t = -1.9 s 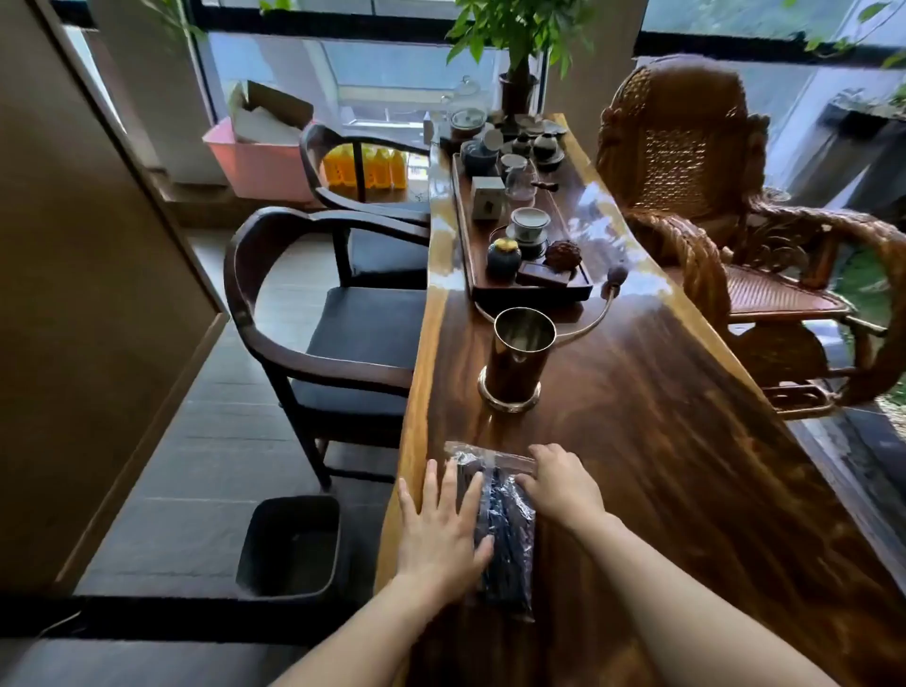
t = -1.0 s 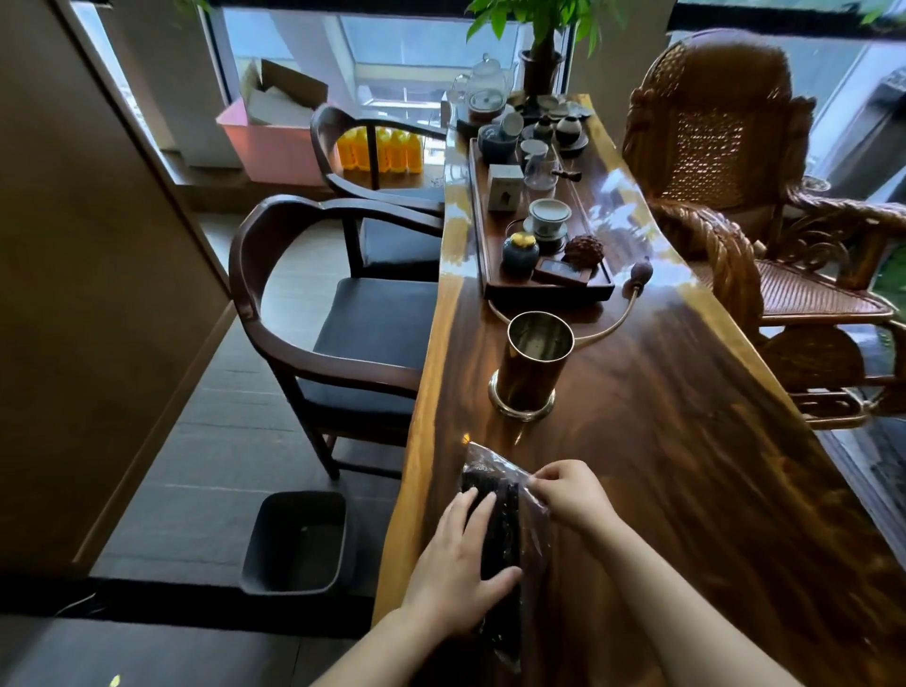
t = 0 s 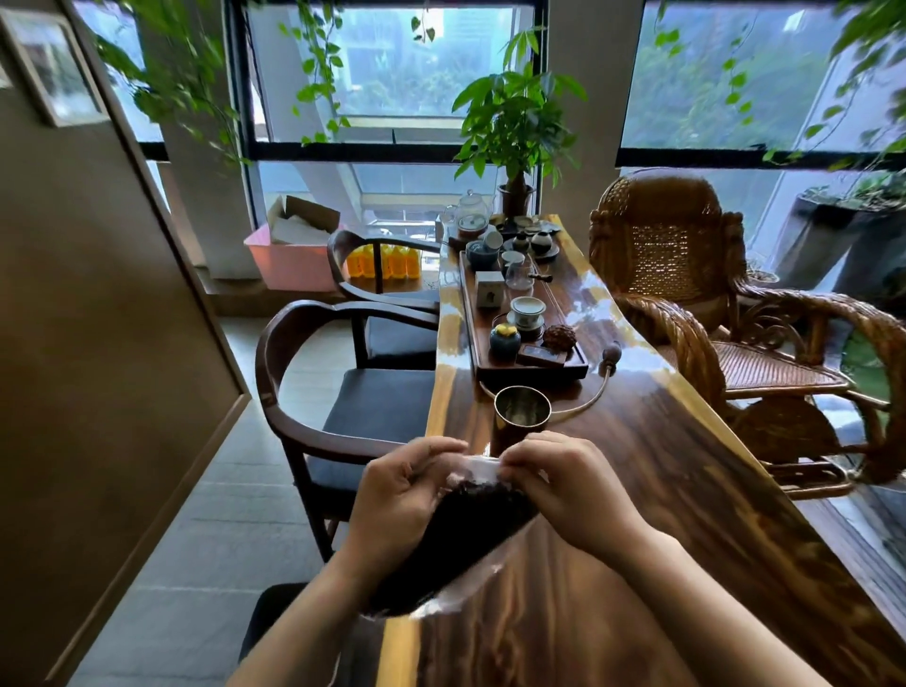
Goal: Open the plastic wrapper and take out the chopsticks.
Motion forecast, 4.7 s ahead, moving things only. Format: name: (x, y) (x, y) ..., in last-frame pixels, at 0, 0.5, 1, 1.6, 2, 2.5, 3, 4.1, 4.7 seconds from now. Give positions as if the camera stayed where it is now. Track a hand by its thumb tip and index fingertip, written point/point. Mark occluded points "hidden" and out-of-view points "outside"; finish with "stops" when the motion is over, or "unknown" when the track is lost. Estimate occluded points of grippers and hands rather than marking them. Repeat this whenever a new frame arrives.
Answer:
clear plastic wrapper: (453, 538) (450, 531) (476, 514) (467, 514) (453, 519) (496, 486) (467, 519) stops
bundle of black chopsticks: (446, 545) (440, 542) (457, 537) (434, 551) (422, 562) (507, 504) (463, 540) (475, 554) (485, 550)
left hand: (457, 461)/(460, 433) (457, 447)/(473, 446) (472, 453)/(484, 461) (450, 456)/(460, 464) (443, 470)/(451, 472) (488, 489)/(472, 439) (453, 471)/(454, 467) (435, 423)/(446, 420) (423, 453)/(418, 438)
right hand: (505, 466)/(501, 465) (495, 450)/(474, 429) (513, 412)/(511, 427) (526, 430)/(529, 430) (514, 431)/(522, 438) (465, 424)/(471, 440) (501, 429)/(531, 454) (511, 432)/(522, 402) (524, 470)/(509, 463)

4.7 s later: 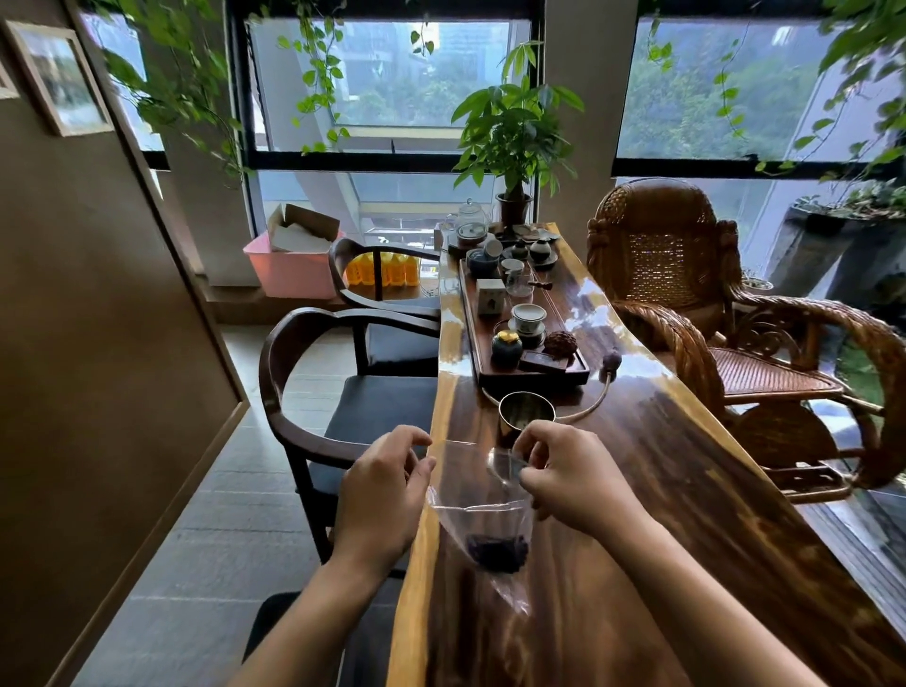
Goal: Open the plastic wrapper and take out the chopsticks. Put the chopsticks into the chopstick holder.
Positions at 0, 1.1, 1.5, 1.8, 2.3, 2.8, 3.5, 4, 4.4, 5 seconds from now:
clear plastic wrapper: (484, 517) (476, 523) (465, 485) (443, 456) (420, 435) (429, 425) (431, 402) (512, 400) (526, 398) (542, 406)
bundle of black chopsticks: (497, 552) (464, 545) (480, 516) (444, 479) (448, 460) (455, 441) (464, 428) (522, 435) (538, 437) (561, 445)
left hand: (434, 456)/(430, 442) (438, 518)/(432, 476) (530, 559)/(458, 479) (477, 471)/(441, 446) (415, 434)/(424, 423) (414, 414)/(468, 415) (416, 399)/(434, 368) (404, 396)/(393, 362) (394, 402)/(391, 400) (400, 413)/(392, 408)
right hand: (534, 473)/(519, 466) (512, 440)/(509, 438) (479, 384)/(474, 377) (440, 369)/(450, 356) (542, 433)/(533, 446) (541, 409)/(539, 402) (568, 404)/(565, 398) (645, 390)/(644, 391) (660, 391)/(657, 390) (681, 398)/(681, 394)

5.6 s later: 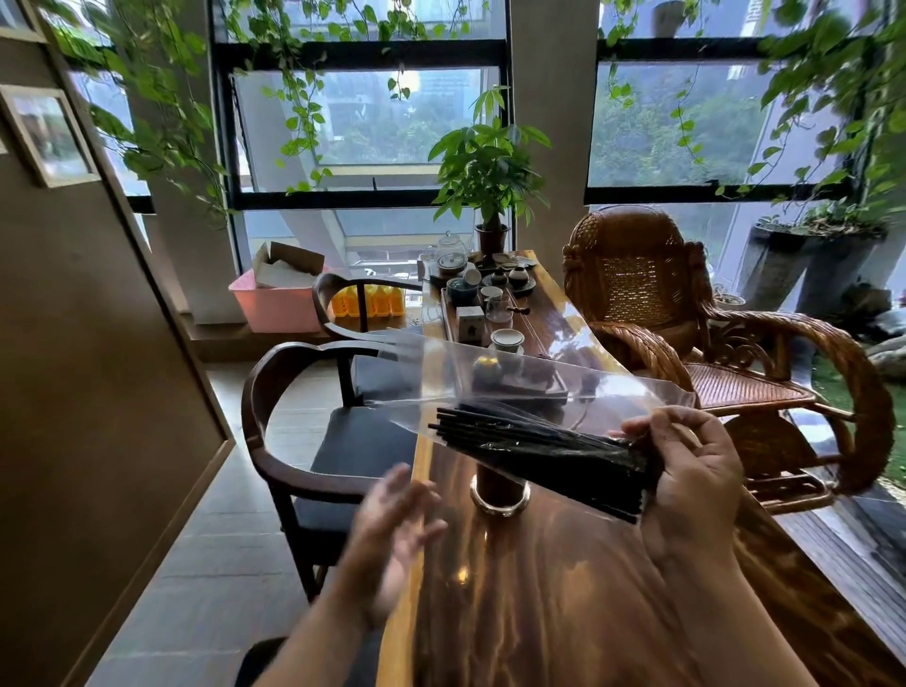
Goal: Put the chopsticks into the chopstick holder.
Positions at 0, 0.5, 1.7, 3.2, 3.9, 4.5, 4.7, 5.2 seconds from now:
clear plastic wrapper: (531, 425) (568, 455) (586, 438) (550, 400) (546, 376) (534, 354) (539, 349) (567, 344)
bundle of black chopsticks: (541, 459) (553, 488) (584, 484) (553, 444) (526, 434) (508, 433) stops
left hand: (429, 484)/(416, 460) (518, 431)/(528, 428) (550, 423)/(574, 429) (541, 413)/(568, 418) (526, 417)/(556, 426) (527, 419)/(552, 431) (530, 416)/(554, 429) (546, 415)/(562, 427)
right hand: (659, 415)/(656, 411) (666, 459)/(670, 455) (634, 466)/(630, 465) (574, 380)/(595, 376) (583, 376)/(587, 367) (582, 355)/(582, 348) (591, 348)/(592, 345) (628, 348)/(632, 343)

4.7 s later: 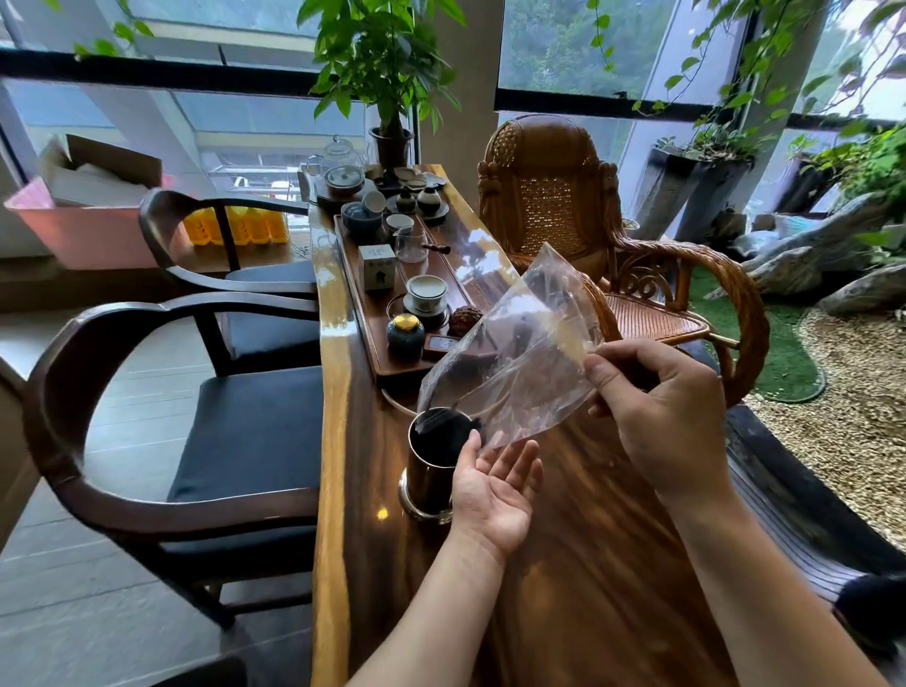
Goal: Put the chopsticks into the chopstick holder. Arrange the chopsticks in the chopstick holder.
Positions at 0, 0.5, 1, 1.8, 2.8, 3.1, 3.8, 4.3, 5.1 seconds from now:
clear plastic wrapper: (512, 357) (551, 352) (610, 376) (633, 505) (587, 581) (585, 579) (601, 590) stops
left hand: (484, 428)/(512, 436) (509, 431)/(529, 441) (543, 442)/(552, 437) (540, 520)/(535, 515) (516, 582)/(489, 542) (497, 587)/(482, 546) (424, 446)/(421, 434) (417, 409)/(408, 383) (446, 395)/(450, 387)
right hand: (593, 357)/(592, 350) (656, 364)/(658, 354) (790, 446)/(812, 438) (791, 593)/(809, 592) (708, 658)/(730, 660) (656, 608)/(667, 602) (490, 466)/(495, 461) (467, 438)/(486, 431) (472, 393)/(472, 394)

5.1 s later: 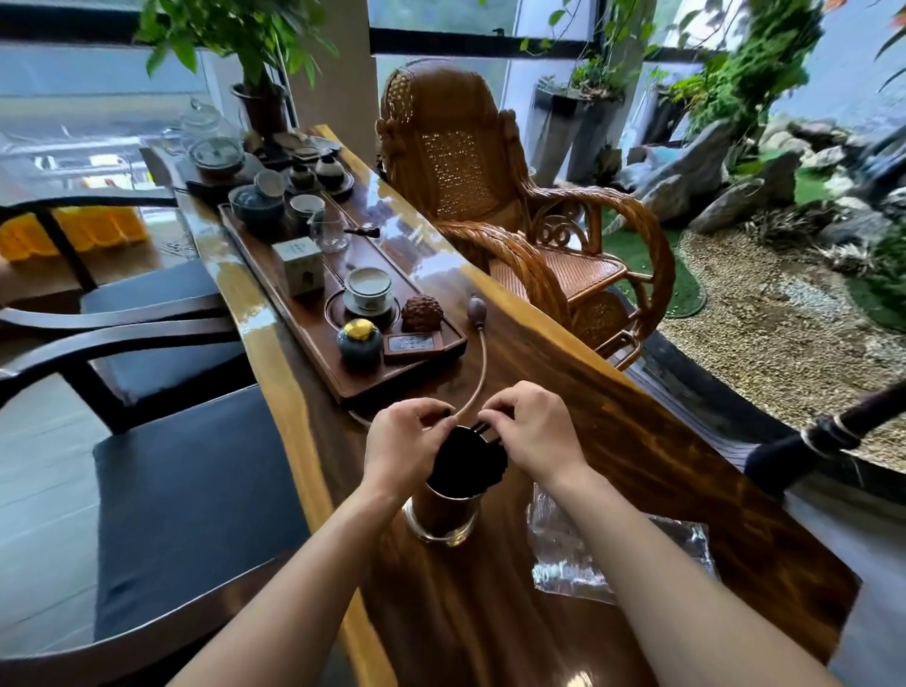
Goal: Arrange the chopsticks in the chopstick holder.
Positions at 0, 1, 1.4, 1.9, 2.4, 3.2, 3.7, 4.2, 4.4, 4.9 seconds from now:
left hand: (454, 418)/(455, 407) (449, 424)/(450, 408) (448, 427)/(452, 403) (475, 408)/(483, 389) (468, 400)/(469, 375) (346, 374)/(351, 366) (399, 402)/(398, 396) (444, 470)/(436, 442) (467, 499)/(458, 463) (468, 495)/(473, 474)
right hand: (484, 409)/(482, 410) (502, 456)/(503, 462) (516, 441)/(514, 426) (495, 401)/(494, 377) (479, 386)/(479, 357) (517, 395)/(506, 371) (523, 399)/(523, 382) (531, 399)/(526, 392) (483, 406)/(478, 402) (458, 434)/(449, 428)

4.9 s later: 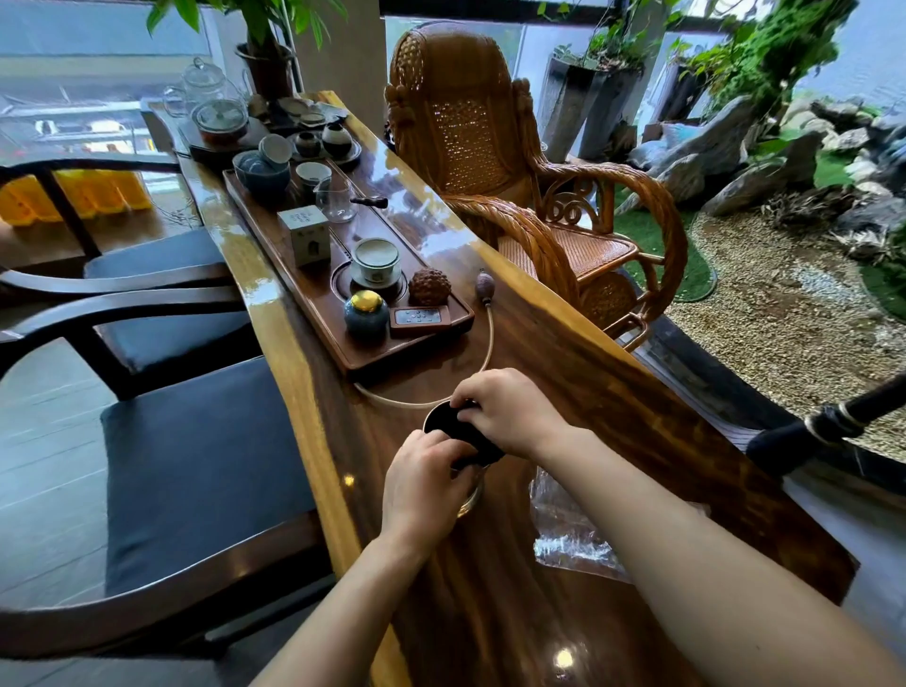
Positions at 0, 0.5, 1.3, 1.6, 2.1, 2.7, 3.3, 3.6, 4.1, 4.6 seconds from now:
bundle of black chopsticks: (469, 432) (484, 433) (500, 427) (491, 432) (488, 430) (486, 431) (484, 431) (489, 432) (494, 424) (478, 415)
left hand: (474, 469)/(479, 448) (467, 450)/(468, 434) (502, 427)/(503, 419) (481, 416)/(480, 403) (474, 407)/(473, 392) (476, 409)/(475, 391) (467, 414)/(465, 395) (474, 413)/(473, 390) (487, 382)/(491, 354) (431, 349)/(421, 328)
right hand: (466, 408)/(456, 402) (516, 428)/(512, 424) (518, 423)/(519, 416) (497, 392)/(497, 385) (509, 387)/(508, 385) (524, 385)/(522, 378) (517, 431)/(512, 439) (530, 405)/(528, 411) (497, 352)/(495, 350) (514, 384)/(514, 366)

